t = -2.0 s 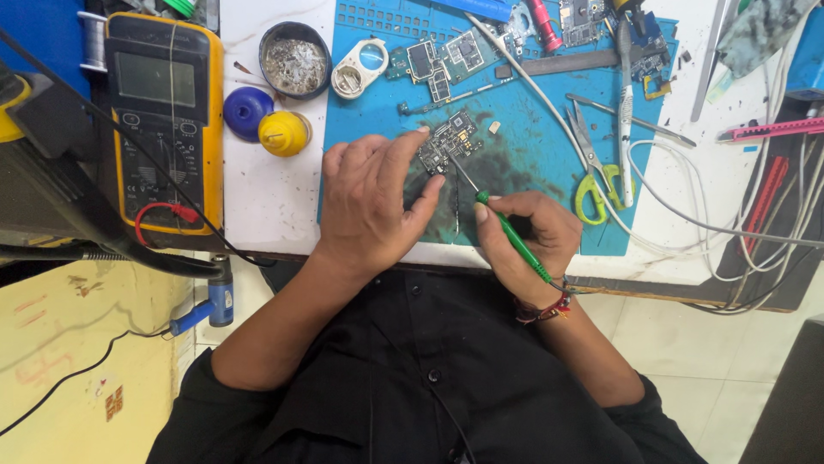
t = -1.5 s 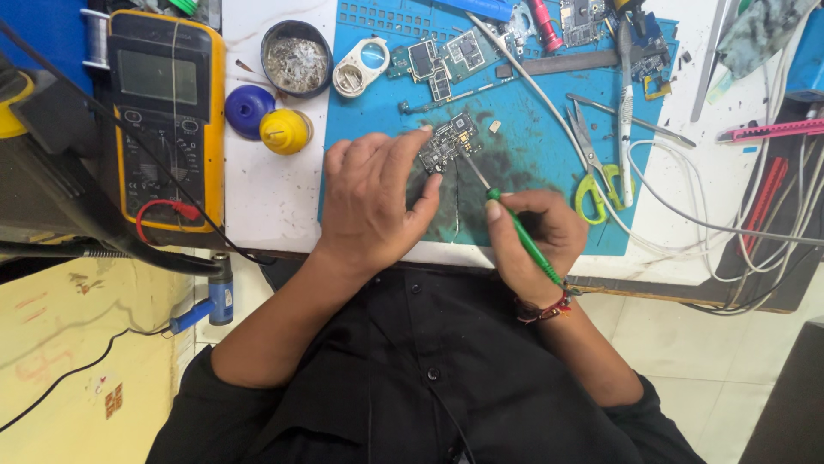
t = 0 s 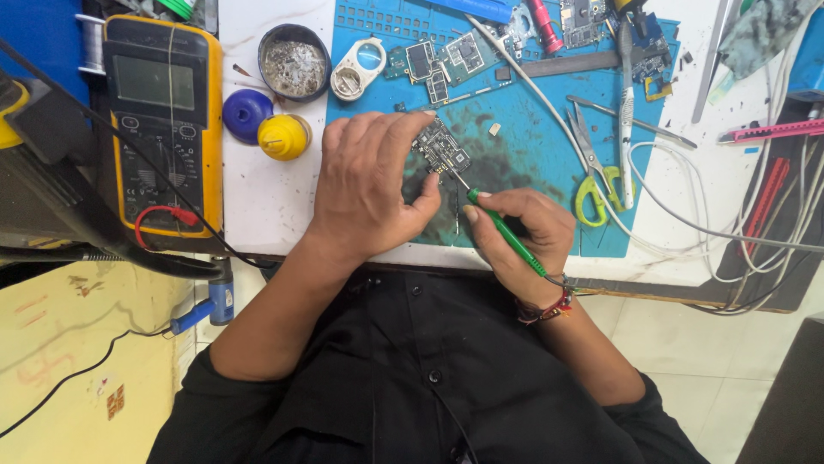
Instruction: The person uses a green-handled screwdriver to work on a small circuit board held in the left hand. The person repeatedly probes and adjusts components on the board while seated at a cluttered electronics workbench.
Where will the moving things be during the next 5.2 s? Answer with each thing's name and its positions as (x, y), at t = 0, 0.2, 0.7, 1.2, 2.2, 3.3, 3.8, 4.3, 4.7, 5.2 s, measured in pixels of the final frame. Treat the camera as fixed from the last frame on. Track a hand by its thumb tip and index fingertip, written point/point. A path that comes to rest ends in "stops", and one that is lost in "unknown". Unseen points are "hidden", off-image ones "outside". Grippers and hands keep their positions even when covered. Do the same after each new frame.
small dark circuit board: (440, 147) (440, 147) (439, 147) (440, 148) (439, 148) (439, 147) (439, 147) (439, 147) (443, 156) (439, 174)
green-handled screwdriver: (496, 220) (495, 220) (497, 219) (498, 221) (496, 219) (497, 218) (496, 218) (510, 216) (520, 222) (512, 217)
left hand: (431, 178)/(427, 115) (432, 178)/(427, 114) (430, 177)/(427, 114) (433, 180)/(427, 116) (430, 177)/(426, 114) (431, 178)/(427, 115) (431, 178)/(428, 115) (435, 180)/(429, 115) (451, 194)/(422, 127) (441, 202)/(434, 141)
right hand: (472, 210)/(483, 200) (472, 210)/(483, 200) (474, 206)/(486, 196) (476, 208)/(486, 200) (475, 206)/(485, 197) (475, 206)/(486, 195) (473, 206)/(483, 195) (490, 203)/(498, 191) (504, 218)/(516, 198) (499, 210)/(507, 194)

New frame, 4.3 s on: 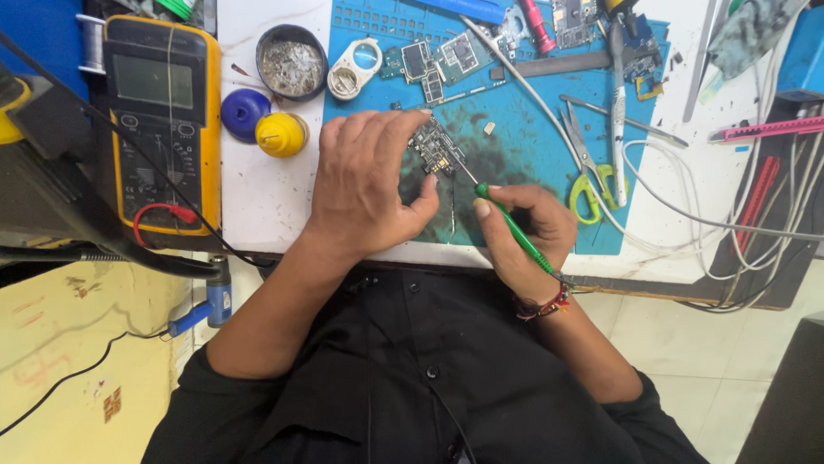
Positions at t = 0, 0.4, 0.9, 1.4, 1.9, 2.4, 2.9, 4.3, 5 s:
small dark circuit board: (434, 147) (438, 156) (434, 174) (430, 191) (441, 188) (445, 144) (447, 140) stops
green-handled screwdriver: (505, 215) (515, 221) (507, 217) (512, 231) (517, 241) (519, 217) stops
left hand: (430, 180)/(424, 116) (446, 194)/(417, 127) (436, 201)/(429, 141) (443, 224)/(426, 154) (446, 224)/(433, 155) (436, 180)/(433, 117) stops
right hand: (485, 202)/(493, 190) (499, 217)/(510, 197) (494, 210)/(502, 194) (505, 225)/(512, 209) (505, 231)/(510, 215) (499, 205)/(510, 195) (493, 198)/(504, 192) stops

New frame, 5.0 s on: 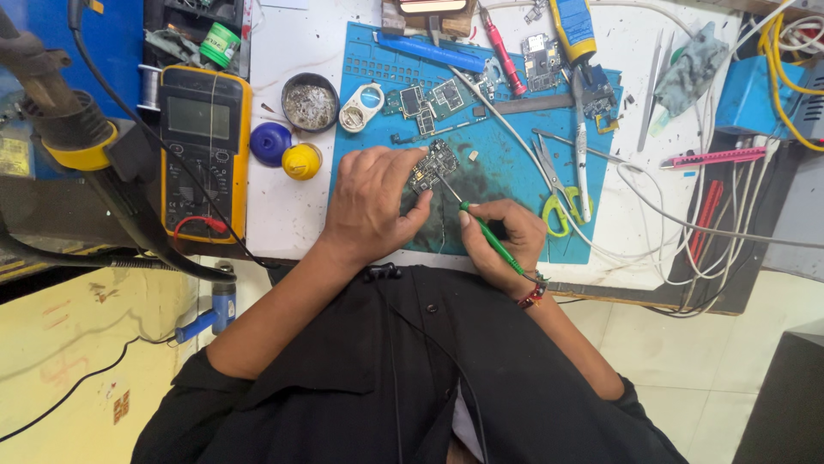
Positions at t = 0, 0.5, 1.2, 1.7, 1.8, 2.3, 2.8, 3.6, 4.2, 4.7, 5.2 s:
green-handled screwdriver: (483, 226) (482, 224) (481, 224) (481, 224) (481, 224) (482, 222) (482, 222) (480, 224) (481, 224) (501, 223) (501, 222)
right hand: (466, 214)/(474, 211) (467, 212)/(474, 208) (466, 213)/(473, 208) (465, 213)/(473, 207) (465, 213)/(473, 207) (466, 211)/(474, 206) (466, 211)/(474, 204) (465, 211)/(474, 209) (467, 212)/(474, 209) (487, 207)/(494, 202) (488, 209)/(497, 203)

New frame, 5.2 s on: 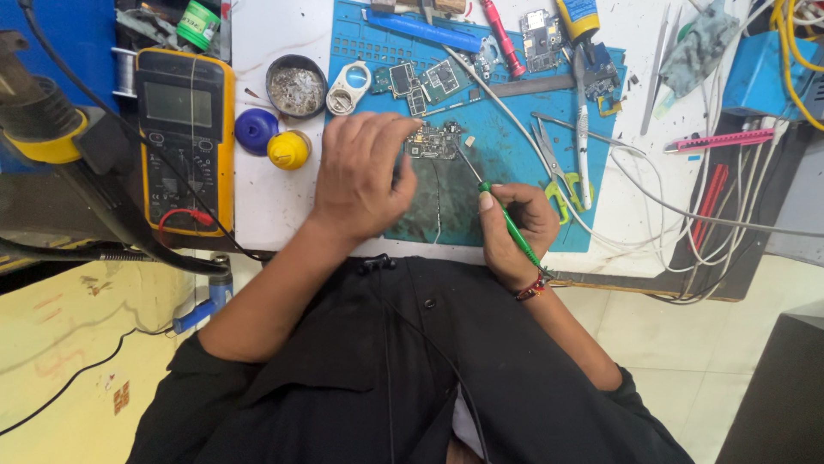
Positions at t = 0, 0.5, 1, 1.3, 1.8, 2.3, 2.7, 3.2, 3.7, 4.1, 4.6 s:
small dark circuit board: (433, 140) (437, 148) (416, 145) stops
green-handled screwdriver: (501, 211) (513, 212) (477, 217) stops
left hand: (407, 161)/(414, 122) (455, 167)/(426, 105) (415, 182)/(397, 125) stops
right hand: (487, 198)/(497, 192) (505, 196)/(514, 191) (461, 205)/(469, 200) (457, 204)/(466, 198) (455, 205)/(464, 199) (453, 206)/(461, 200) (452, 207)/(460, 200) (453, 206)/(462, 198) (458, 205)/(466, 197) stops

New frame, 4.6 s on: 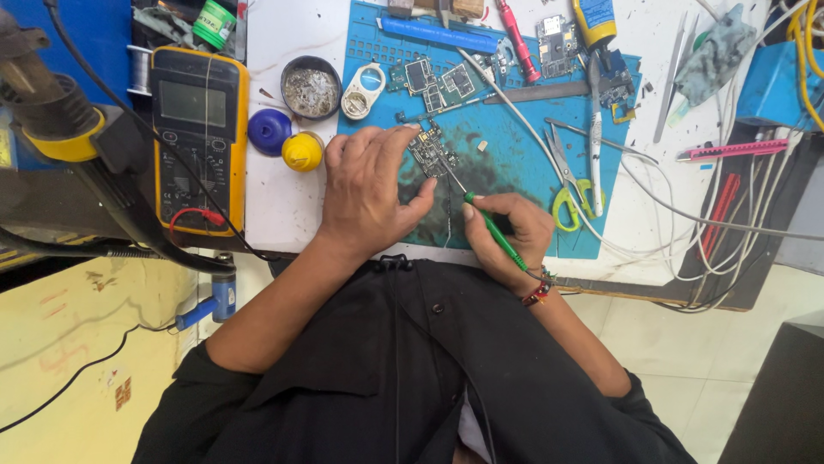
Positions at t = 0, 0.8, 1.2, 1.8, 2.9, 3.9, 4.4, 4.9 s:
green-handled screwdriver: (487, 219) (487, 217) (487, 216) (486, 216) (511, 212) (486, 218) stops
left hand: (430, 183)/(414, 129) (430, 186)/(414, 129) (431, 184)/(415, 129) (431, 185)/(414, 130) (413, 188)/(430, 133) (423, 178)/(415, 137) stops
right hand: (471, 207)/(480, 201) (468, 205)/(477, 199) (469, 205)/(478, 197) (468, 205)/(478, 197) (498, 200)/(507, 188) (467, 206)/(477, 202) stops

